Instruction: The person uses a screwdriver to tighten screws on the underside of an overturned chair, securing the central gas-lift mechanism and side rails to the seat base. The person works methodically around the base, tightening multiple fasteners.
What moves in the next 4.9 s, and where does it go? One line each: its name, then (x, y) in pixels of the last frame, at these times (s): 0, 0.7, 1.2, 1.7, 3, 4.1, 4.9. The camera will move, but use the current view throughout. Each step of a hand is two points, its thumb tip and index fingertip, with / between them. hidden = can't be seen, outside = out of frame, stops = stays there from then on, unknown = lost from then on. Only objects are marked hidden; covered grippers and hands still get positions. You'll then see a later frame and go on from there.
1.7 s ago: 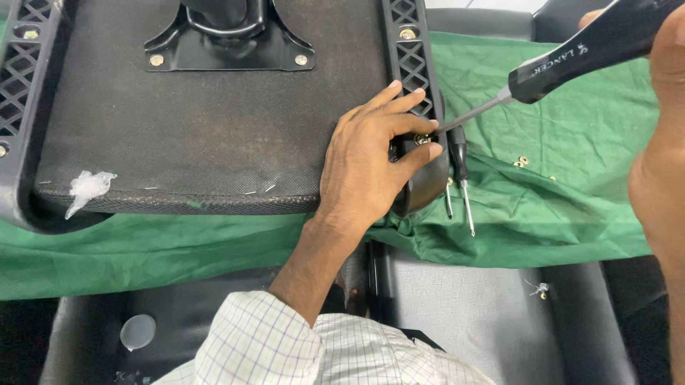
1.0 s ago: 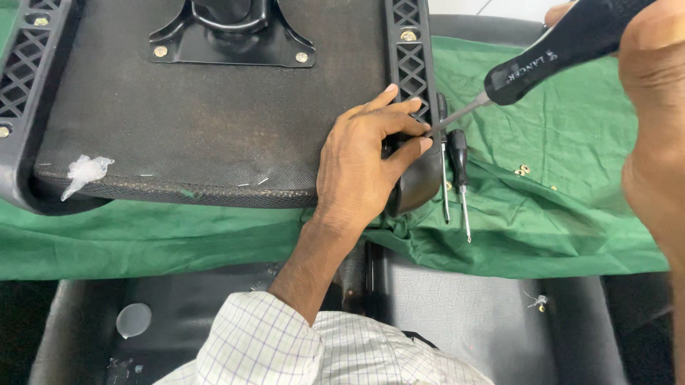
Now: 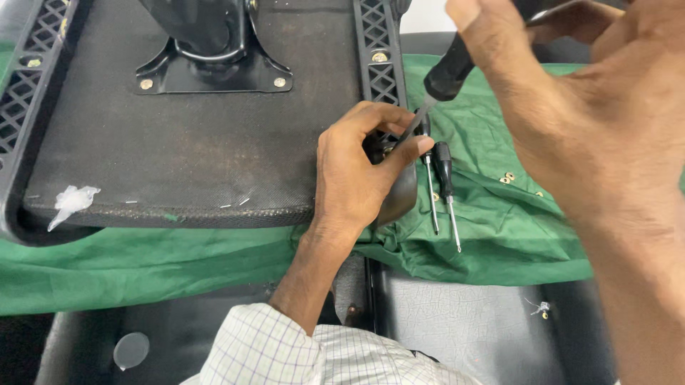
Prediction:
large black-handled screwdriver: (452, 70) outside outside (478, 27) outside outside outside
left hand: (427, 145)/(408, 124) (407, 135)/(405, 127) (403, 134)/(403, 130) (402, 141)/(401, 133) (384, 48)/(375, 28) (389, 23)/(374, 23) (386, 24)/(379, 17)
right hand: (479, 40)/outside (430, 55)/outside (417, 73)/outside (408, 94)/(453, 13) outside outside outside

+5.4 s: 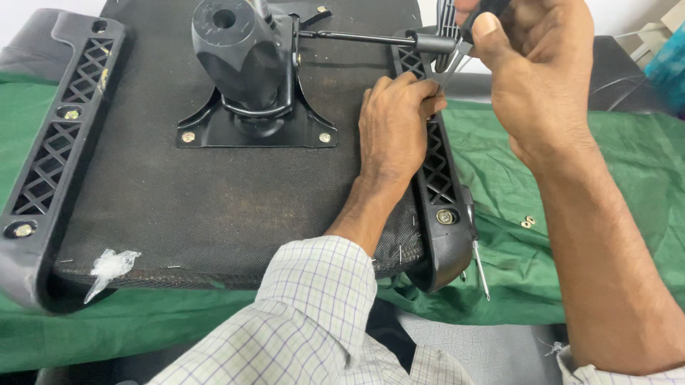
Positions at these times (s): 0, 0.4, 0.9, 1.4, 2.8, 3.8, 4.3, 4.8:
large black-handled screwdriver: (482, 13) (488, 11) (500, 0) (506, 11) outside outside stops
left hand: (442, 98)/(438, 88) (450, 102)/(436, 87) (445, 112)/(435, 98) (441, 107)/(432, 99) (442, 74)/(415, 44) (448, 45)/(420, 49) stops
right hand: (473, 23)/outside (457, 32)/outside (467, 18)/outside (471, 27)/outside outside outside outside outside

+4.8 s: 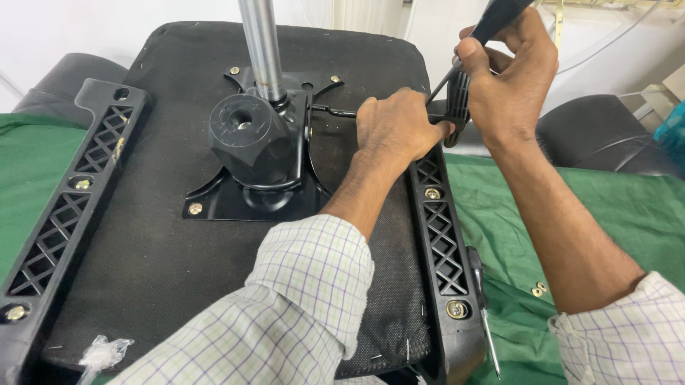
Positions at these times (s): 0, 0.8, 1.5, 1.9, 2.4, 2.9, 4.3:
large black-handled screwdriver: (487, 26) (469, 10) (468, 21) (449, 31) (455, 36) (456, 30) (466, 26)
left hand: (457, 132)/(428, 129) (438, 87)/(433, 76) (431, 86)/(430, 95) (426, 91)/(424, 88) (430, 90)/(427, 84) (427, 89)/(426, 83) (434, 89)/(437, 91)
right hand: (465, 42)/(483, 19) (421, 33)/(472, 15) (434, 32)/(475, 15) (436, 38)/(442, 25) (434, 37)/(462, 25) (441, 32)/(461, 23) (451, 38)/(467, 23)

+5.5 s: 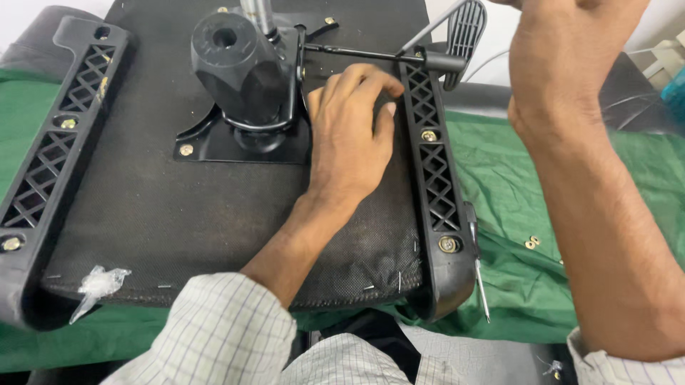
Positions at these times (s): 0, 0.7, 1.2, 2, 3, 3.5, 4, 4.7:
large black-handled screwdriver: hidden (347, 73) (336, 56) (323, 85) (332, 56) (358, 56) (330, 74) (352, 69)
left hand: (390, 109)/(396, 92) (311, 159)/(312, 149) (312, 155)/(315, 147) (310, 155)/(310, 148) (324, 146)/(321, 140) (322, 146)/(323, 138) (324, 146)/(324, 139) (330, 151)/(323, 140)

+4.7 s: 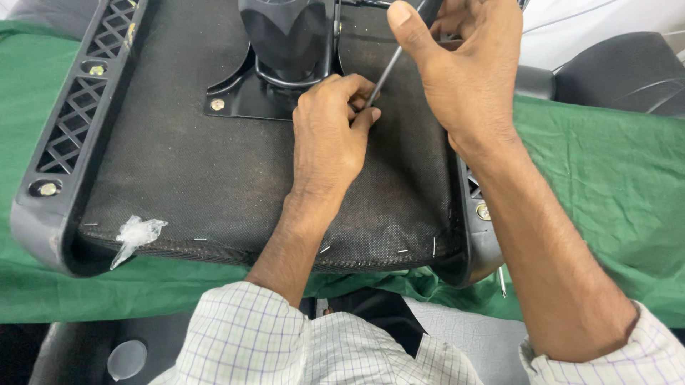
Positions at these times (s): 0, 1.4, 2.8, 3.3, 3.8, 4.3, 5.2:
large black-handled screwdriver: (426, 13) (410, 26) (398, 30) (399, 32) (430, 7) (440, 19) (431, 30)
right hand: (398, 7)/(430, 9) (418, 3)/outside (400, 4)/(408, 3) (403, 4)/outside (413, 6)/(429, 16) (404, 16)/(457, 6) (427, 1)/(431, 3)

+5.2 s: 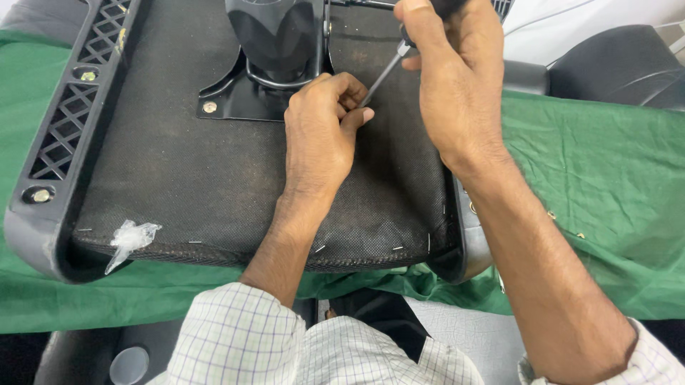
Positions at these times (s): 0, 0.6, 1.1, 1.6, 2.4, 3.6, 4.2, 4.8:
large black-handled screwdriver: (415, 30) (433, 14) (427, 20) (425, 14) (421, 3) outside outside outside
left hand: (371, 110)/(362, 102) (371, 111)/(363, 103) (370, 110)/(364, 104) (371, 110)/(365, 102) (372, 114)/(364, 106) (238, 125)/(221, 121) (246, 123)/(227, 126) (245, 121)/(227, 125)
right hand: (408, 1)/(414, 2) (396, 9)/(425, 34) (408, 24)/(413, 10) unknown

